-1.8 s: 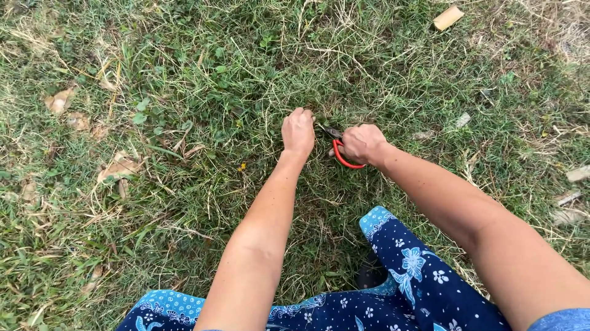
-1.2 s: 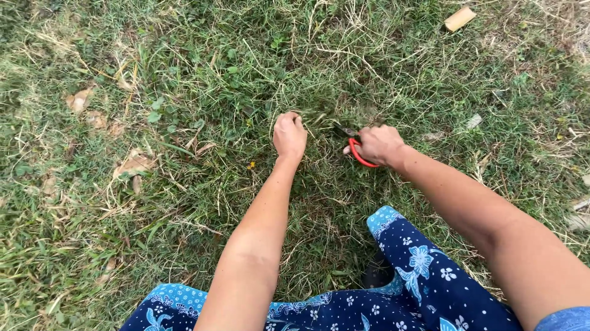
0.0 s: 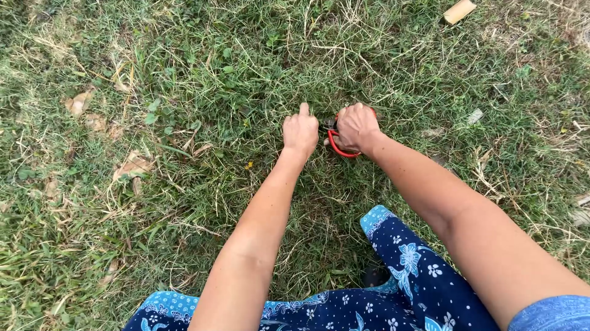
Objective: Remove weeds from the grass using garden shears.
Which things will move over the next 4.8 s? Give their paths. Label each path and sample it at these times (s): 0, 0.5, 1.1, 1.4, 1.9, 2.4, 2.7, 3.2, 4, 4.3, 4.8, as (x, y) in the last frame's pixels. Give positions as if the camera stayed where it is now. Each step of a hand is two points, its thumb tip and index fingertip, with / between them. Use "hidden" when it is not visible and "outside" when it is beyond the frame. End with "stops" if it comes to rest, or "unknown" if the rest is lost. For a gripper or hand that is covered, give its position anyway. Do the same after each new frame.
red-handled garden shears: (336, 131) (336, 136) (353, 137) (358, 138) (333, 135) (338, 135) (349, 143) (345, 139) (332, 139) (314, 128) (326, 130)
bunch of grassy weeds: (312, 113) (311, 127) (305, 128) (300, 127) (297, 130) (278, 118) (298, 122) (286, 113) (271, 110) (270, 113) (262, 123)
left hand: (306, 130)/(307, 129) (301, 134)/(307, 130) (298, 132)/(300, 129) (296, 135)/(296, 132) (285, 137)/(291, 133) (274, 129)/(277, 129) (321, 153)/(307, 125) (285, 127)/(280, 126) (278, 127)/(275, 127) (279, 126)/(279, 129) (268, 129)/(258, 125)
right hand: (327, 140)/(353, 117) (325, 142)/(354, 133) (342, 149)/(372, 126) (346, 150)/(375, 129) (322, 143)/(350, 134) (325, 142)/(352, 138) (333, 150)/(363, 137) (331, 151)/(357, 128) (319, 151)/(353, 142) (305, 141)/(333, 119) (314, 140)/(345, 127)

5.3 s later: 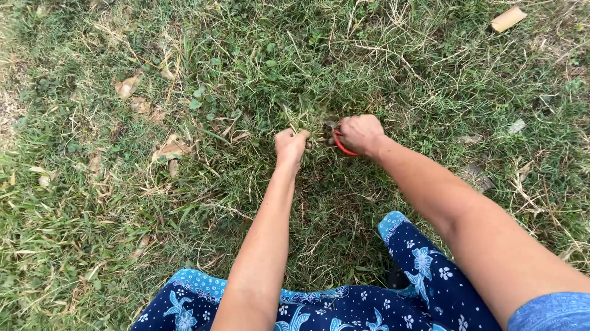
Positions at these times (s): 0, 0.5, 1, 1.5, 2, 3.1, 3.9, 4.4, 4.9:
red-handled garden shears: (338, 135) (359, 144) (345, 145) (342, 152) (330, 132) (327, 160) (353, 134) (317, 130) (297, 164)
bunch of grassy weeds: (301, 121) (310, 116) (303, 111) (289, 108) (281, 107) (277, 98) (284, 154) hidden hidden
left hand: (306, 133)/(305, 132) (320, 129)/(303, 112) (304, 122)/(294, 121) (294, 122)/(286, 120) (289, 119)/(275, 114) (283, 104)/(277, 102) (301, 174)/(305, 162) (299, 168)/(290, 168) (274, 207)/(259, 180)
right hand: (338, 132)/(350, 130) (346, 153)/(377, 138) (334, 158)/(361, 136) (331, 161)/(356, 153) (318, 145)/(348, 123) (323, 167)/(347, 162) (339, 137)/(364, 135) (309, 140)/(334, 131) (286, 164)/(304, 171)

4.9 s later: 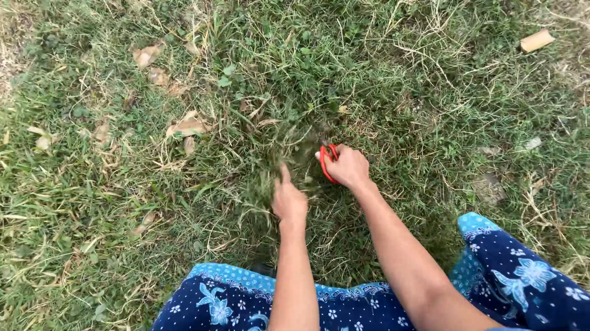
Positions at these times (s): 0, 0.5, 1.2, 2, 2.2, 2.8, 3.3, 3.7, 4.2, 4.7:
red-handled garden shears: (328, 155) (326, 155) (328, 166) (304, 157) (300, 158) (321, 152) (301, 152) (308, 156) (292, 153) (302, 163)
clump of leafy weeds: hidden hidden hidden (287, 115) (274, 112) (270, 113) (272, 116) (268, 110) (269, 113) (271, 115)
left hand: (297, 195)/(284, 167) (292, 164)/(292, 167) (281, 127)/(270, 126) (280, 117)/(285, 112) (268, 120)/(267, 117) (267, 126)/(270, 119) (267, 131)/(273, 121) (265, 122)/(263, 115) (277, 125)/(268, 120) (275, 126)/(268, 122)
right hand: (319, 154)/(334, 163) (315, 152)/(328, 162) (317, 167)/(335, 169) (295, 169)/(316, 153) (290, 167)/(313, 151) (310, 161)/(335, 146) (300, 155)/(316, 138) (294, 160)/(321, 161) (282, 161)/(310, 145) (287, 169)/(315, 160)

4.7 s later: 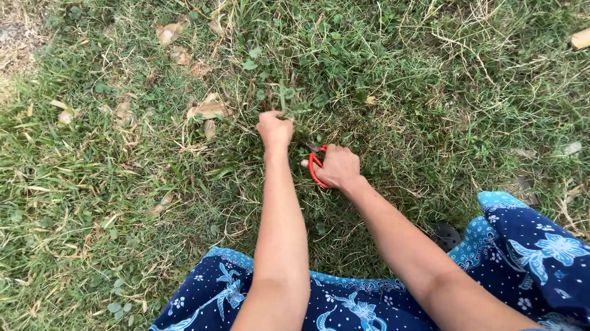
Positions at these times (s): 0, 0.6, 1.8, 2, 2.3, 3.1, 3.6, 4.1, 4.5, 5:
red-handled garden shears: (317, 157) (300, 157) (297, 155) (290, 155) (297, 154) (306, 153) (295, 153) (298, 151) (346, 139) (354, 129)
clump of leafy weeds: (288, 107) (285, 109) (283, 113) (283, 112) (283, 111) (271, 110) (276, 109) (275, 106) (239, 102) hidden
left hand: (291, 118)/(284, 113) (293, 118)/(287, 117) (290, 120)/(286, 125) (295, 123)/(288, 125) (295, 122)/(289, 127) (271, 118)/(270, 120) (283, 119)/(278, 123) (282, 116)/(279, 120) (249, 121)/(241, 112) (299, 109)/(291, 84)
right hand: (302, 163)/(330, 155) (289, 164)/(314, 158) (287, 164)/(311, 158) (289, 158)/(308, 149) (293, 157)/(310, 155) (290, 165)/(321, 143) (284, 160)/(311, 152) (284, 156)/(309, 151) (329, 147)/(351, 147) (340, 121)/(358, 130)

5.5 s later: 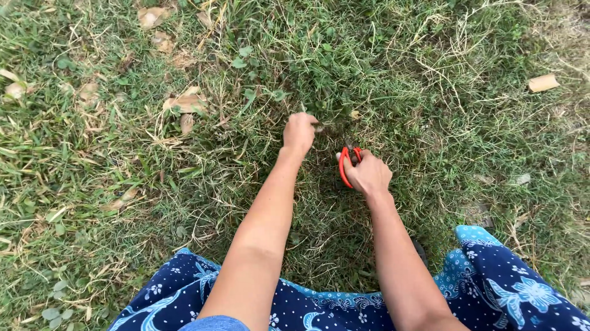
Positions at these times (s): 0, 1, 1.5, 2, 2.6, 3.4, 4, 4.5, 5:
red-handled garden shears: (349, 157) (334, 156) (349, 156) (363, 152) (379, 167) (363, 170) (359, 165) (373, 171) (374, 171)
small tuft of weeds: (322, 122) (328, 123) (330, 119) (309, 102) hidden hidden hidden hidden hidden
left hand: (313, 125)/(317, 123) (322, 124)/(319, 118) (326, 123)/(320, 117) (294, 110)/(295, 104) (359, 163)/(357, 118) (341, 131)/(340, 130) (344, 129)/(340, 128) (342, 129)/(337, 128) (338, 128)/(334, 130)
right hand: (339, 154)/(358, 164) (326, 159)/(348, 163) (333, 159)/(368, 152) (347, 148)/(362, 159) (365, 164)/(380, 176) (347, 177)/(378, 173) (344, 171)/(367, 177) (370, 153)/(365, 182) (391, 150)/(365, 182)

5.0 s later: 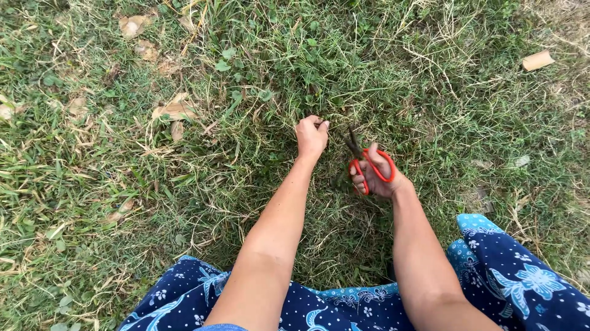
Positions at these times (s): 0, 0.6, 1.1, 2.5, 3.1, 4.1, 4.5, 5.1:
red-handled garden shears: (364, 163) (351, 148) (349, 158) (338, 157) (346, 157) (343, 167) (394, 155) (364, 135)
small tuft of weeds: (330, 123) (329, 123) (301, 118) hidden hidden hidden hidden hidden
left hand: (326, 122)/(322, 124) (321, 126)/(318, 125) (300, 115)/(299, 118) (309, 130)/(304, 128) (285, 126)/(286, 123) (288, 134)/(285, 126) (344, 133)/(324, 97) (349, 86)/(349, 84)
right hand: (380, 140)/(357, 174) (352, 125)/(349, 154) (333, 162)/(359, 156) (324, 167)/(353, 152) (333, 154)/(352, 168) (335, 170)/(352, 175) (379, 158)/(400, 165) (345, 138)/(374, 139)

